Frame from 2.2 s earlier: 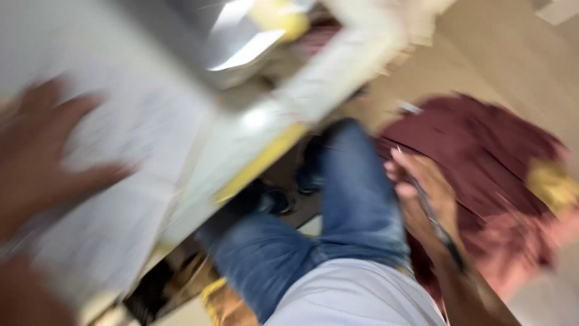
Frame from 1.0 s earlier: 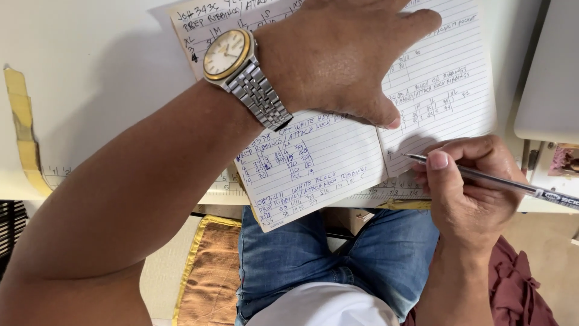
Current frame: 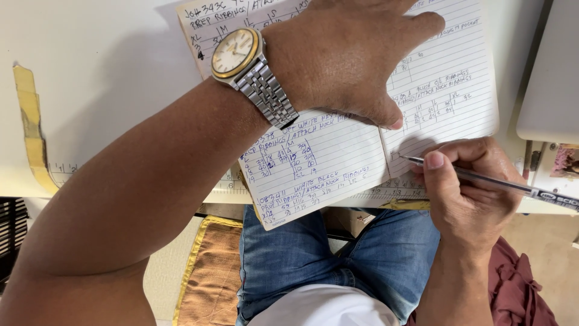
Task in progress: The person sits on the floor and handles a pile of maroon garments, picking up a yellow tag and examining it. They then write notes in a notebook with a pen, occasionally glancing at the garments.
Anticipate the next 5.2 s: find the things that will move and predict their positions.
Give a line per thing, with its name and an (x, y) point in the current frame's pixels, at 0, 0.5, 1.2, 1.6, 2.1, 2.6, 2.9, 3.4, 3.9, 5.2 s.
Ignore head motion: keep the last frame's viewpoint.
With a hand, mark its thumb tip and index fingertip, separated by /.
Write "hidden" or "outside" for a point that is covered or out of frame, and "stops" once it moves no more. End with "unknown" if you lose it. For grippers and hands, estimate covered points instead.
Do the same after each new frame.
clear ballpoint pen with black cap: (496, 183) (497, 185) (535, 196) (481, 195) (476, 192) (477, 187) (478, 187) (484, 187) (494, 191) (573, 137)
open lined notebook: (360, 91) (360, 92) (353, 91) (349, 85) stops
left hand: (388, 125)/(421, 43) (388, 125)/(425, 40) (388, 131)/(430, 30) (383, 125)/(419, 35) (391, 97)/outside (387, 97)/outside (388, 94)/outside (391, 108)/outside (392, 109)/outside (389, 111)/outside
right hand: (434, 147)/(438, 158) (435, 147)/(438, 158) (495, 162)/(494, 159) (468, 157)/(480, 142) (464, 154)/(476, 142) (464, 149)/(474, 139) (467, 149)/(475, 140) (489, 145)/(479, 133) (495, 150)/(486, 131) outside/(560, 123)

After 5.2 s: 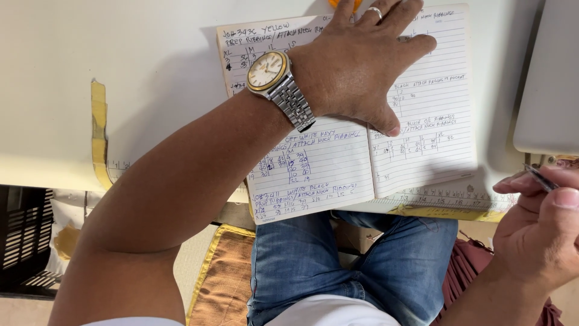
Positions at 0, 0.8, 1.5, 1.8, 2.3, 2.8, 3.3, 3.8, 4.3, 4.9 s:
clear ballpoint pen with black cap: (552, 187) (550, 204) (499, 197) (539, 183) (497, 211) (483, 210) (481, 205) (476, 206) stops
open lined notebook: (353, 110) (354, 114) (357, 114) (356, 113) (357, 113) (361, 110) (362, 108) stops
left hand: (389, 139)/(425, 49) (393, 139)/(422, 50) (389, 143)/(429, 50) (389, 142)/(429, 48) (390, 140)/(429, 49) (380, 125)/(415, 45) (381, 125)/(411, 47) (382, 124)/(412, 44) (383, 121)/(411, 46) (383, 123)/(408, 50)
right hand: (565, 193)/(543, 174) (512, 165)/(502, 159) (441, 165)/(439, 162) (499, 153)/(496, 156) (431, 180)/(428, 173) (428, 178)/(427, 176) (417, 172)/(421, 175) (415, 174)/(420, 177) (409, 172)/(416, 176) (413, 171)/(417, 177)

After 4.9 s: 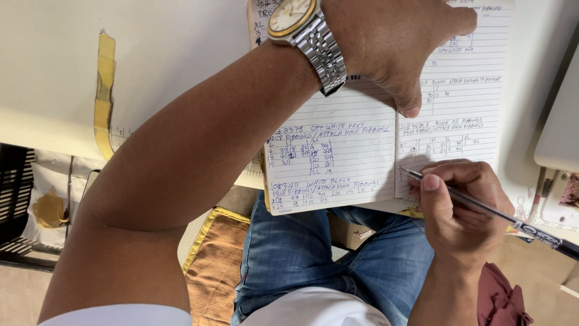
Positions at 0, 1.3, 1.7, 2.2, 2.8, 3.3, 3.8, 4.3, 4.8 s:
clear ballpoint pen with black cap: (496, 214) (501, 215) (519, 213) (513, 216) (502, 216) (517, 216) (520, 216) (508, 210) (508, 214)
left hand: (405, 120)/(443, 45) (405, 118)/(448, 43) (406, 125)/(454, 42) (404, 131)/(455, 42) (407, 127)/(455, 42) (406, 129)/(454, 44) (403, 121)/(455, 41) (404, 118)/(453, 43) (405, 116)/(451, 45)
right hand: (434, 172)/(436, 179) (437, 172)/(438, 179) (458, 174)/(454, 176) (448, 172)/(449, 181) (437, 171)/(439, 177) (450, 171)/(450, 180) (453, 170)/(451, 178) (446, 168)/(443, 176) (442, 168)/(441, 176)

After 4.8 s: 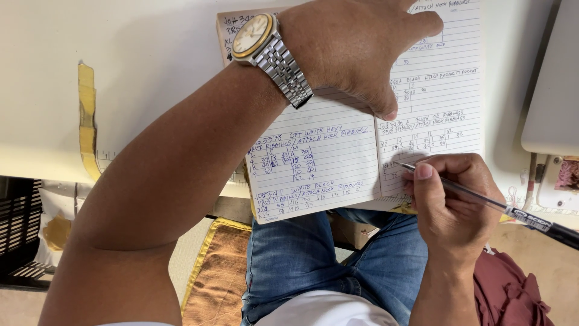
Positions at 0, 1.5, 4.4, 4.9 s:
clear ballpoint pen with black cap: (493, 204) (493, 202) outside outside
open lined notebook: (361, 106) (360, 107) outside outside
right hand: (424, 163)/(425, 171) (427, 163)/(428, 172) outside outside

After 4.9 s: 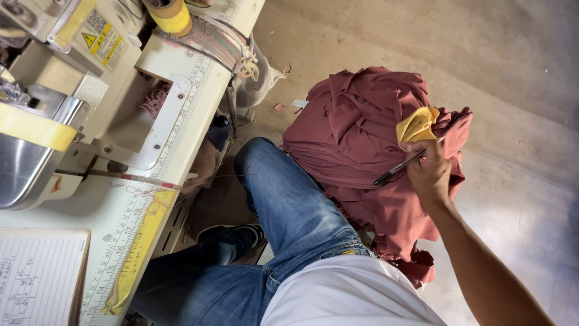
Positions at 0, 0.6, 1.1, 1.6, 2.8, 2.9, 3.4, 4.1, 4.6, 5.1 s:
clear ballpoint pen with black cap: (407, 162) (432, 148) (432, 150) (419, 172) (348, 201) (336, 206) (69, 279) (52, 280) (66, 280) (70, 277)
open lined notebook: (32, 281) (32, 281) (32, 281) (32, 281) (32, 281) outside outside outside stops
right hand: (407, 147)/(410, 148) (431, 132)/(443, 134) (428, 138)/(437, 135) (416, 163)/(423, 157) (413, 176)/(378, 175) (339, 217)/(309, 204) (21, 320)/(44, 301) (40, 309)/(60, 291) (50, 308)/(69, 290) (51, 305)/(71, 288)

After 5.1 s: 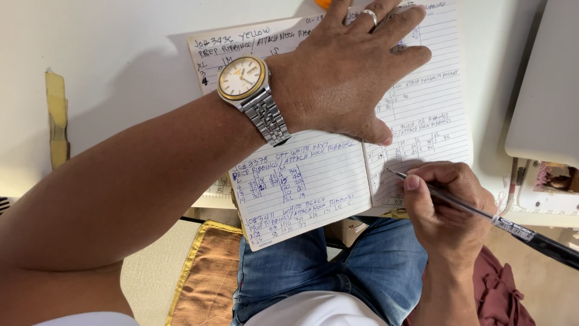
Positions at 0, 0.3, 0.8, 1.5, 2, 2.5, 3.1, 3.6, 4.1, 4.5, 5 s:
clear ballpoint pen with black cap: (485, 216) (509, 211) (549, 210) (489, 201) (484, 200) (484, 199) (487, 200) (501, 195) (489, 198) stops
left hand: (381, 145)/(418, 55) (383, 144)/(417, 56) (382, 147)/(416, 58) (376, 139)/(407, 67) (376, 136)/(401, 74) (376, 134)/(402, 73) (376, 136)/(401, 73) (378, 144)/(406, 69) (376, 137)/(402, 72) stops
right hand: (412, 175)/(418, 180) (444, 175)/(445, 182) (565, 215)/(541, 210) (422, 172)/(429, 175) (417, 168)/(426, 174) (419, 168)/(429, 173) (421, 167)/(430, 173) (445, 167)/(449, 174) (424, 164)/(434, 171) stops

